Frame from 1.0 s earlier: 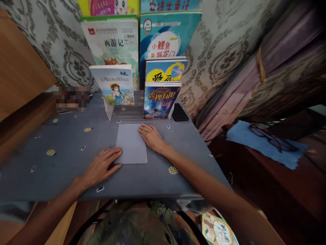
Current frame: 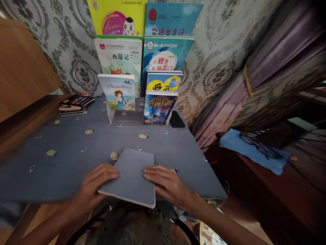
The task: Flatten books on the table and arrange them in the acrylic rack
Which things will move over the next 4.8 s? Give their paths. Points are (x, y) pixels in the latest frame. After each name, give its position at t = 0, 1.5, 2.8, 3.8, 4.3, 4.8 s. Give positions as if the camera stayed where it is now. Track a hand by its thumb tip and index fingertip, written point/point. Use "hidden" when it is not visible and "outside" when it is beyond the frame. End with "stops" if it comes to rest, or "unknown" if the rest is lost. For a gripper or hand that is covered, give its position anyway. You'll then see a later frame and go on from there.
thin gray notebook: (130, 174) (133, 141) (133, 142) (133, 140) (132, 141) (118, 145)
left hand: (111, 185)/(118, 174) (123, 139)/(125, 133) (122, 133)/(124, 126) (122, 133)/(124, 127) (122, 134)/(124, 127) (129, 135)/(130, 132)
right hand: (150, 186)/(141, 176) (144, 138)/(145, 141) (143, 131)/(138, 126) (133, 168)/(125, 164) (141, 163)/(137, 155) (115, 191)/(109, 180)

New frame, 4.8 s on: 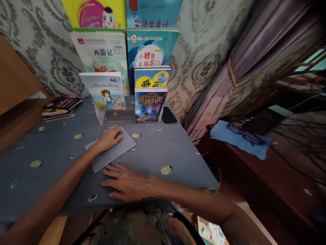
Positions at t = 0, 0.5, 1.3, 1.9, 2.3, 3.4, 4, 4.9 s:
thin gray notebook: (111, 147) (110, 144) (109, 143) (111, 148) (119, 146) (123, 139) stops
left hand: (121, 136)/(122, 132) (131, 147)/(129, 143) (126, 142)/(128, 144) (114, 138)/(114, 133) (113, 138)/(111, 136) (130, 158)/(131, 151) (127, 152)/(131, 152) (131, 132)/(134, 127)
right hand: (109, 197)/(103, 186) (140, 131)/(135, 133) (140, 133)/(135, 132) (132, 146)/(129, 145) (132, 139)/(129, 136) (130, 132)/(127, 127) (135, 135)/(130, 133) (132, 157)/(130, 145)

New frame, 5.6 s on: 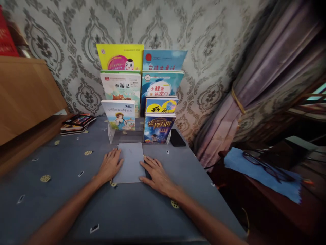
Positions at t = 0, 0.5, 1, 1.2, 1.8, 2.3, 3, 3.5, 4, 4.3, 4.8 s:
thin gray notebook: (129, 161) (129, 159) (125, 143) (126, 151) (120, 146) (118, 129) (121, 117) stops
left hand: (121, 159)/(122, 151) (123, 154)/(125, 149) (115, 148)/(116, 145) (117, 150)/(119, 148) (113, 135)/(111, 140) (111, 123)/(110, 125) (109, 117)/(109, 116) stops
right hand: (140, 179)/(139, 163) (142, 173)/(142, 157) (139, 148)/(139, 149) (139, 153)/(136, 152) (130, 153)/(129, 142) (131, 134)/(128, 126) (133, 118)/(132, 116) (132, 123)/(133, 114) (132, 123)/(134, 115) stops

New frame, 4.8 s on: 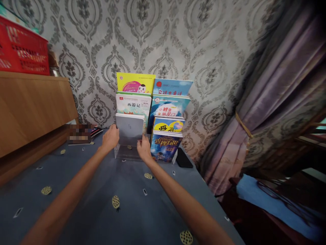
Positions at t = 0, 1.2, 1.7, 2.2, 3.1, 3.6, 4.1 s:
left hand: (118, 130)/(117, 130) (111, 155)/(113, 151) (113, 158)/(114, 157) (114, 158)/(114, 158) (114, 157)/(114, 157) (106, 149)/(107, 148) (96, 141)/(95, 139)
right hand: (139, 141)/(140, 133) (134, 171)/(128, 169) stops

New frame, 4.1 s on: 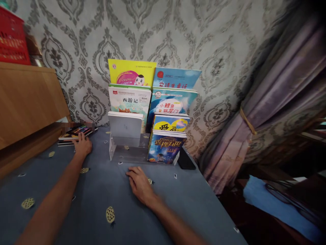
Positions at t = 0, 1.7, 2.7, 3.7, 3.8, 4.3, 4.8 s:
black paperback with red trim: (78, 132) (80, 163) (84, 191) (138, 200) (139, 200) stops
left hand: (89, 141)/(88, 138) (78, 164)/(75, 157) (85, 180)/(87, 168) (141, 183)/(139, 172) (143, 182)/(142, 171) (161, 196)/(154, 180) (159, 191)/(154, 182)
right hand: (130, 177)/(123, 175) (129, 177)/(123, 174) (149, 183)/(143, 179) (164, 178)/(155, 172) (164, 176)/(157, 170) (167, 178)/(159, 173) (167, 178)/(160, 174)

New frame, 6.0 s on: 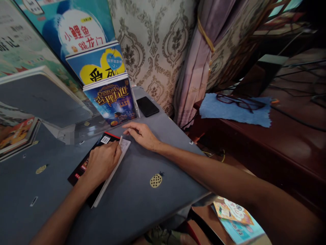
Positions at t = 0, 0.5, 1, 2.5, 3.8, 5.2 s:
black paperback with red trim: (98, 167) (98, 167) (98, 167) (109, 164) (108, 163) (106, 173)
left hand: (118, 146)/(117, 152) (123, 148)/(120, 147) (125, 150)/(120, 144) (102, 147)/(102, 147) (123, 185)/(126, 175) (127, 190)/(127, 177)
right hand: (129, 130)/(120, 128) (129, 131)/(119, 130) (128, 137)/(121, 138) (121, 143)/(118, 138) (123, 156)/(117, 156) (134, 191)/(125, 191)

